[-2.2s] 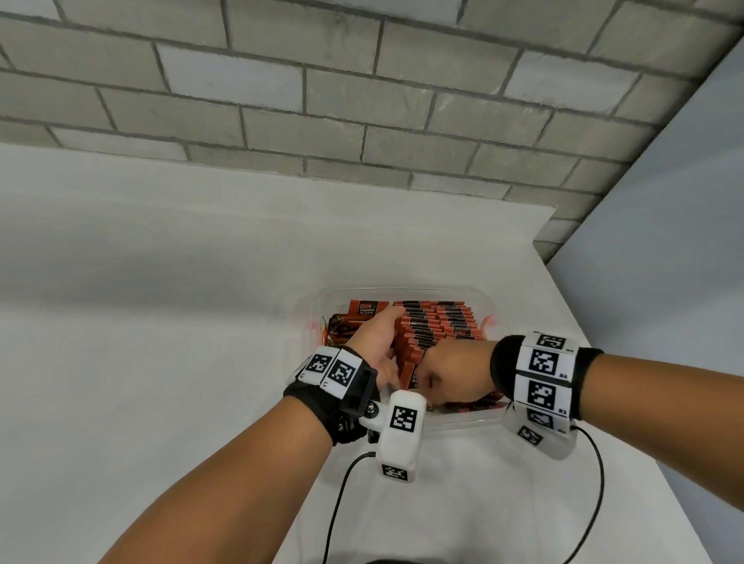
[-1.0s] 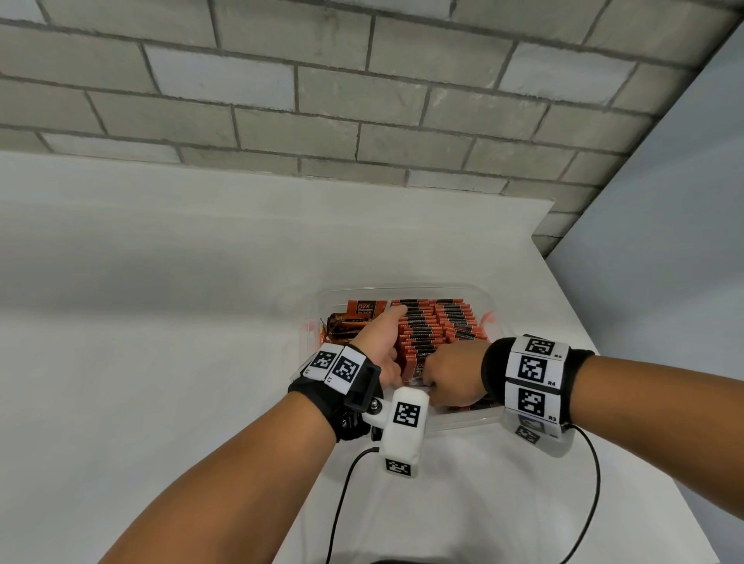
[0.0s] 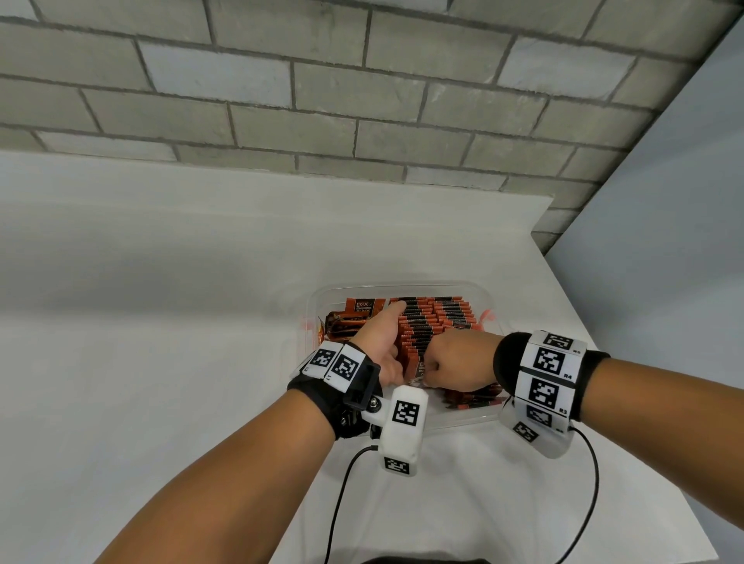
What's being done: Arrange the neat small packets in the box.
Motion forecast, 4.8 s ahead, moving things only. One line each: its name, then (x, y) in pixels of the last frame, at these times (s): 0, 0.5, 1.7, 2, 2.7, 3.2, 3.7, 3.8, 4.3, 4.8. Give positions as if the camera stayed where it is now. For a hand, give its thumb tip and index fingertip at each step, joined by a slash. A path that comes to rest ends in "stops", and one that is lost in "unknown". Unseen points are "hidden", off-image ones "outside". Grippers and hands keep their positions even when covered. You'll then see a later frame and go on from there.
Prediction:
bunch of orange coffee packets: (349, 317) (349, 317) (336, 327) (332, 341) (333, 346) (336, 332) (386, 307) (397, 310) (421, 312) (396, 300)
left hand: (411, 304)/(422, 327) (406, 301)/(415, 329) (310, 340)/(305, 318) (311, 338)/(306, 318) (310, 336)/(305, 317) (310, 336)/(305, 318) (285, 286)/(291, 283) (306, 273)/(315, 265) (434, 322)/(453, 319) (412, 311)/(424, 305)
right hand: (421, 374)/(447, 384) (423, 377)/(445, 389) (343, 346)/(343, 312) (337, 364)/(329, 321) (334, 368)/(335, 342) (336, 342)/(332, 319) (385, 315)/(375, 293) (398, 317)/(385, 294) (421, 323)/(402, 266) (425, 302)/(416, 300)

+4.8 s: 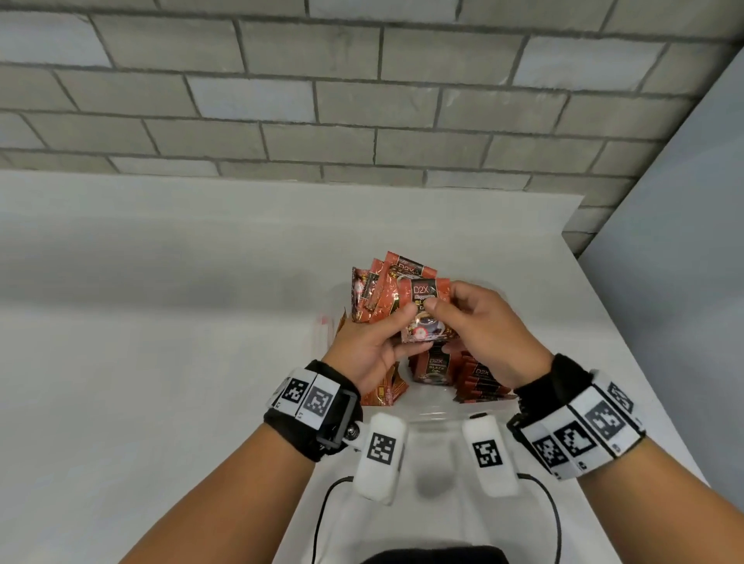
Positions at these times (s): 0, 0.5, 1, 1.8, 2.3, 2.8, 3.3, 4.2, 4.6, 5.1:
bunch of orange coffee packets: (399, 294) (406, 299) (415, 304) (420, 320) (424, 318) (422, 293) (405, 310) (392, 297) (393, 305) (357, 308)
orange coffee packet: hidden hidden hidden hidden hidden hidden hidden (416, 290) (425, 315) (426, 361)
left hand: (411, 304)/(426, 299) (413, 313)/(415, 292) (409, 304)/(420, 305) (412, 306)/(422, 315) (403, 295)/(429, 329) (406, 271)/(416, 270) (418, 304)/(423, 302) (416, 299)/(422, 287) (427, 327)/(435, 307) (374, 293)/(377, 292)
right hand: (425, 295)/(418, 294) (446, 303)/(437, 295) (454, 296)/(447, 284) (445, 305)/(435, 294) (441, 300)/(432, 287) (433, 283)/(418, 267) (391, 363)/(390, 241) (424, 305)/(430, 287) (423, 309)/(404, 264) (438, 351)/(445, 353)

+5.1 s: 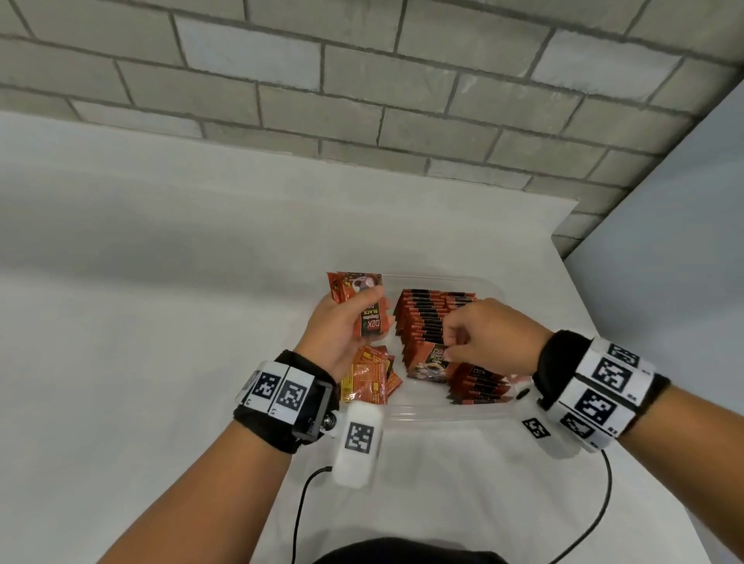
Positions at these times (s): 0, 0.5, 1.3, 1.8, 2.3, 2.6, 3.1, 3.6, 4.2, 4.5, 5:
bunch of orange coffee packets: (362, 300) (360, 298) (373, 305) (373, 296) (363, 297) (354, 299) (353, 299) (358, 304) (400, 319) (383, 308) (358, 305)
orange coffee packet: hidden hidden hidden (421, 305) (439, 305) (438, 369) (426, 373) (428, 375) (435, 378) (435, 378) hidden
orange coffee packet: hidden hidden hidden hidden hidden hidden hidden hidden hidden (426, 328) (421, 377)
left hand: (381, 286)/(383, 284) (381, 284)/(383, 283) (387, 299)/(393, 291) (410, 298)/(416, 292) (392, 293)/(393, 294) (374, 291)/(379, 291) (373, 289)/(379, 290) (365, 290)/(377, 294) (425, 325)/(427, 307) (414, 312)/(416, 301) (378, 293)/(380, 296)
right hand: (441, 350)/(448, 353) (444, 357)/(449, 358) (418, 310)/(425, 306) (430, 304)/(418, 278) (455, 299)/(451, 288) (445, 355)/(433, 354) (441, 357)/(434, 361) (430, 349)/(425, 341) (429, 305)/(421, 277) (429, 310)/(418, 294) (433, 373)/(439, 367)

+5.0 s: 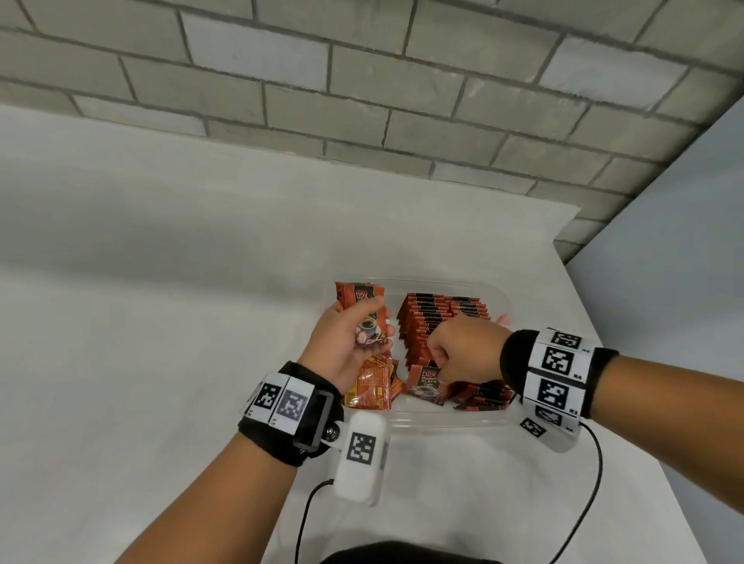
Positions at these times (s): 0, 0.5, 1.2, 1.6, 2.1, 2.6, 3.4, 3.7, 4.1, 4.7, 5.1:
bunch of orange coffee packets: (364, 309) (364, 312) (376, 317) (391, 323) (365, 304) (361, 303) (363, 306) (378, 313) (388, 316) (365, 320) (370, 318)
orange coffee packet: hidden hidden hidden (429, 333) (434, 367) (431, 386) (429, 388) (435, 389) (435, 389) hidden hidden
orange coffee packet: hidden hidden hidden hidden hidden hidden hidden hidden (429, 339) (429, 390) (433, 388)
left hand: (384, 298)/(386, 300) (383, 298)/(389, 305) (385, 307)/(396, 308) (425, 325)/(426, 311) (391, 298)/(387, 292) (386, 299)/(383, 298) (381, 295)/(386, 300) (389, 304)/(395, 307) (421, 316)/(426, 317) (381, 297)/(388, 297) (385, 298)/(394, 298)
right hand: (437, 378)/(443, 372) (439, 382)/(449, 368) (426, 321)/(433, 320) (432, 318)/(427, 292) (441, 357)/(449, 351) (441, 383)/(453, 374) (436, 391)/(458, 376) (422, 335)/(431, 329) (435, 320)/(423, 301) (441, 383)/(448, 383) (447, 377)/(454, 377)

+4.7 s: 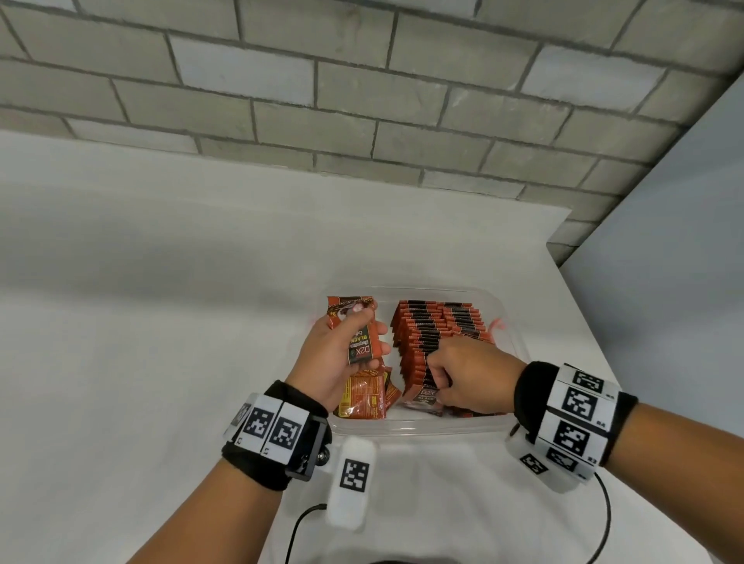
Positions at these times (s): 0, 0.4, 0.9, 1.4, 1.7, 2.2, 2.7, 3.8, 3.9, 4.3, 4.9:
bunch of orange coffee packets: (356, 329) (361, 327) (360, 330) (385, 326) (367, 310) hidden hidden hidden hidden hidden hidden
orange coffee packet: hidden hidden hidden (411, 340) (405, 331) (429, 328) (424, 398) (434, 401) (434, 401) hidden hidden
orange coffee packet: hidden hidden hidden hidden hidden (354, 318) (352, 320) (431, 347) (437, 352) (428, 395) (427, 399)
left hand: (371, 305)/(379, 305) (375, 306)/(384, 306) (364, 306)/(377, 310) (412, 317)/(411, 315) (391, 312)/(399, 306) (363, 298)/(371, 298) (363, 306)/(369, 301) (429, 331)/(427, 328) (412, 309)/(412, 323) (410, 319)/(420, 339) (420, 327)/(440, 345)
right hand: (435, 390)/(442, 390) (441, 384)/(448, 384) (439, 384)/(443, 369) (413, 328)/(415, 286) (413, 341)/(415, 314) (439, 318)/(432, 314) (433, 382)/(434, 381) (437, 326)/(425, 314) (443, 337)/(438, 334) (434, 381)/(431, 384) (440, 389)/(434, 389)

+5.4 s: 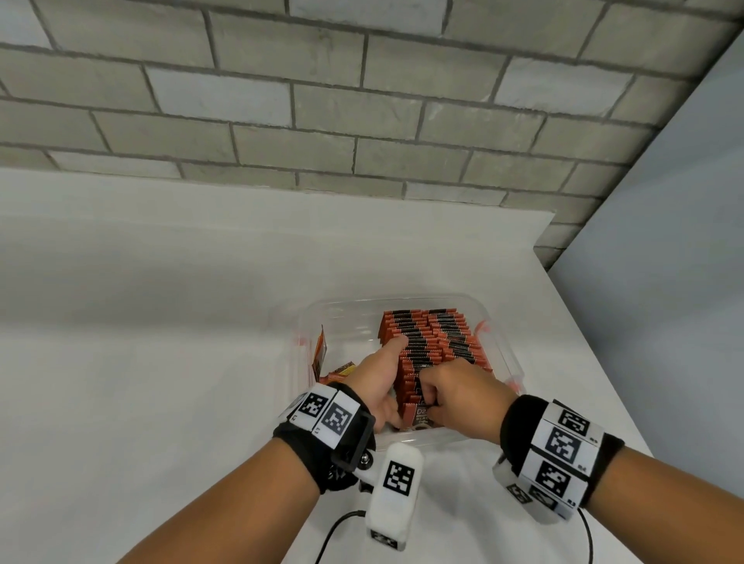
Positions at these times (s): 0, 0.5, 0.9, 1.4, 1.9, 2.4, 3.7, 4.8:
left hand: (408, 338)/(417, 357) (416, 343)/(419, 363) (415, 345)/(419, 369) (394, 327)/(405, 355) (397, 318)/(412, 339) (390, 317)/(400, 339) (383, 296)/(396, 321) (307, 355)/(297, 336)
right hand: (427, 405)/(425, 406) (429, 406)/(430, 406) (426, 402)/(426, 405) (415, 396)/(416, 364) (404, 392)/(414, 373) (403, 370)/(414, 357) (395, 347)/(405, 332) (340, 408)/(344, 380)

